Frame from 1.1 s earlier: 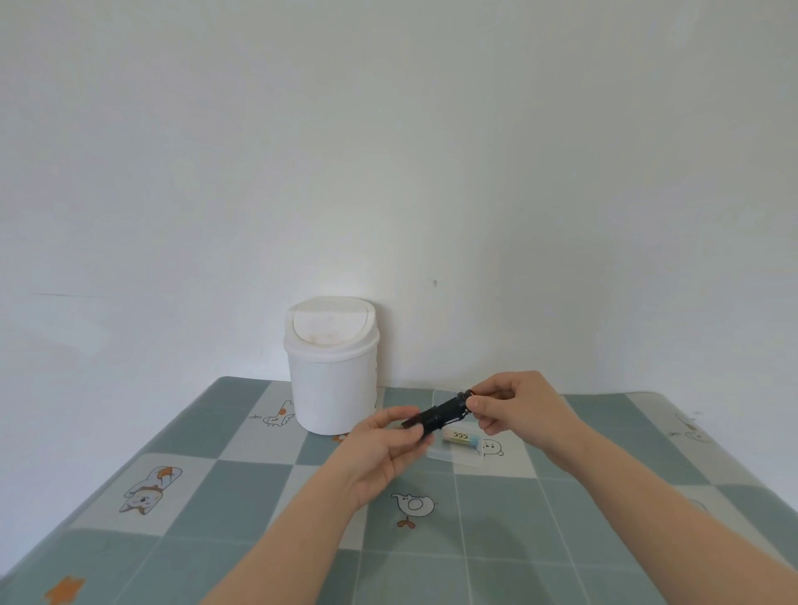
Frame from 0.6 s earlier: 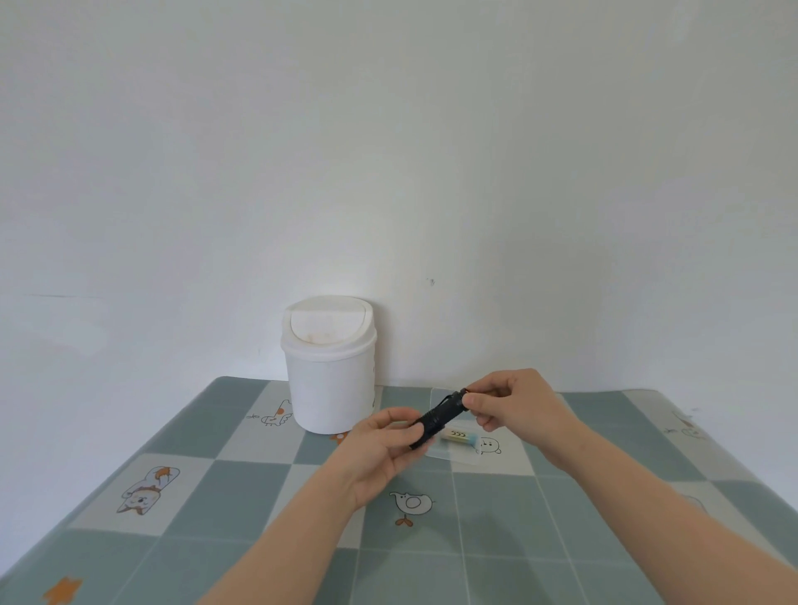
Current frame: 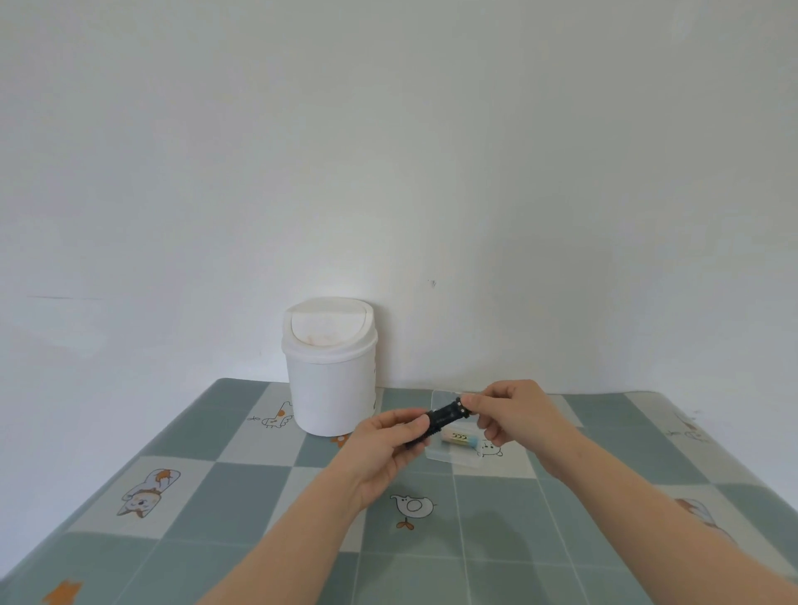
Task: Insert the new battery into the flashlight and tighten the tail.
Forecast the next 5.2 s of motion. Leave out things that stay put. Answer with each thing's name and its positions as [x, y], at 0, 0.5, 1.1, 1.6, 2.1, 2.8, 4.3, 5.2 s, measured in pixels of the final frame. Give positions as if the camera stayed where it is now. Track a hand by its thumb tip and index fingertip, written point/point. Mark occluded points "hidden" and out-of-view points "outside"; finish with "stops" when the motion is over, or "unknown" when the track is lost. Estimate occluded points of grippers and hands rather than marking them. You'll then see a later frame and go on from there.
small black flashlight: [438, 419] [432, 427] [426, 418] [433, 419] [429, 434] [453, 407] [453, 411] [456, 389]
left hand: [428, 425]/[430, 418] [421, 437]/[422, 418] [417, 428]/[418, 408] [436, 422]/[435, 408] [433, 409]/[454, 440] [452, 402]/[464, 404] [464, 395]/[452, 419] [461, 404]/[464, 401]
right hand: [462, 399]/[466, 413] [458, 415]/[463, 434] [453, 409]/[451, 417] [459, 401]/[459, 412] [455, 391]/[461, 413] [480, 377]/[495, 408] [443, 370]/[465, 373] [444, 357]/[458, 352]

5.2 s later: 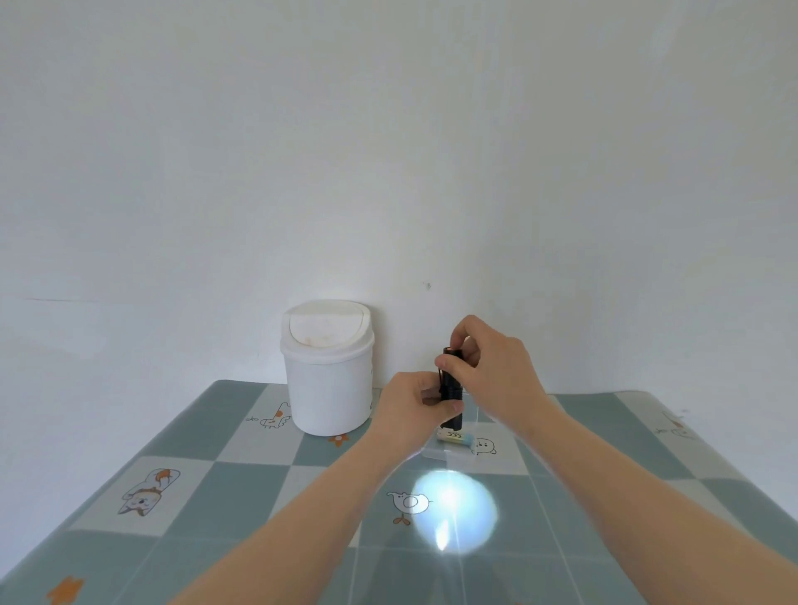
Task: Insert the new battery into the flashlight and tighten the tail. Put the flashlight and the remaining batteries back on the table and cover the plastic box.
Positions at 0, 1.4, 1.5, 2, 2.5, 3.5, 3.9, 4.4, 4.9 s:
small black flashlight: [451, 388] [444, 401] [444, 402] [449, 394] [511, 364] [497, 389] [497, 389] [497, 389] [496, 396]
clear plastic battery box: [453, 438] [453, 438] [453, 438] [453, 438] [453, 438] [443, 423] [445, 432] [446, 430] [442, 413]
left hand: [455, 403]/[459, 400] [446, 416]/[446, 418] [444, 418]/[438, 421] [442, 401]/[442, 391] [449, 438]/[437, 387] [450, 444]/[423, 417] [452, 450]/[438, 402] [448, 428]/[445, 414] [443, 419]/[437, 394]
right hand: [439, 356]/[453, 351] [452, 362]/[455, 368] [455, 365]/[454, 371] [460, 363]/[460, 370] [507, 363]/[523, 364] [469, 398]/[454, 382] [470, 429]/[450, 426] [469, 432]/[448, 432] [504, 418]/[485, 408]

